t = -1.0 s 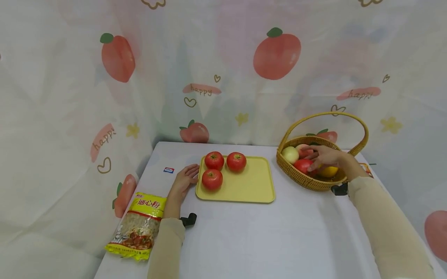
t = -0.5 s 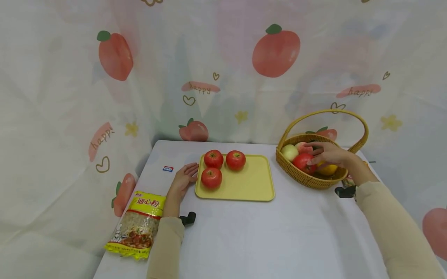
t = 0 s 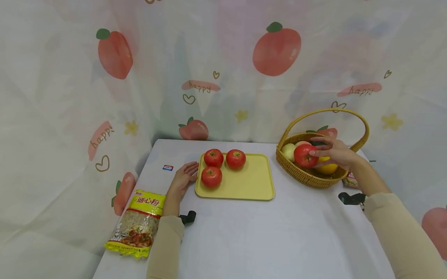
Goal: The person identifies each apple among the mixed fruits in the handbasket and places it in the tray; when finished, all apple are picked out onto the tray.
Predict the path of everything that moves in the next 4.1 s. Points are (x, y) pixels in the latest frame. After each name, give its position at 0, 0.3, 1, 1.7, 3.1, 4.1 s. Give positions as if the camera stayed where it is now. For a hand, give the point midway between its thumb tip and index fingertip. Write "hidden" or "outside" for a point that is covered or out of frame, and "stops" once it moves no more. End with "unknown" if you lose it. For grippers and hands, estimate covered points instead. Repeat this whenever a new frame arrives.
red apple: (306, 156) (304, 154) (286, 156) (268, 162) (240, 180) (238, 180)
right hand: (318, 146) (318, 146) (301, 149) (282, 152) (252, 168) (260, 168)

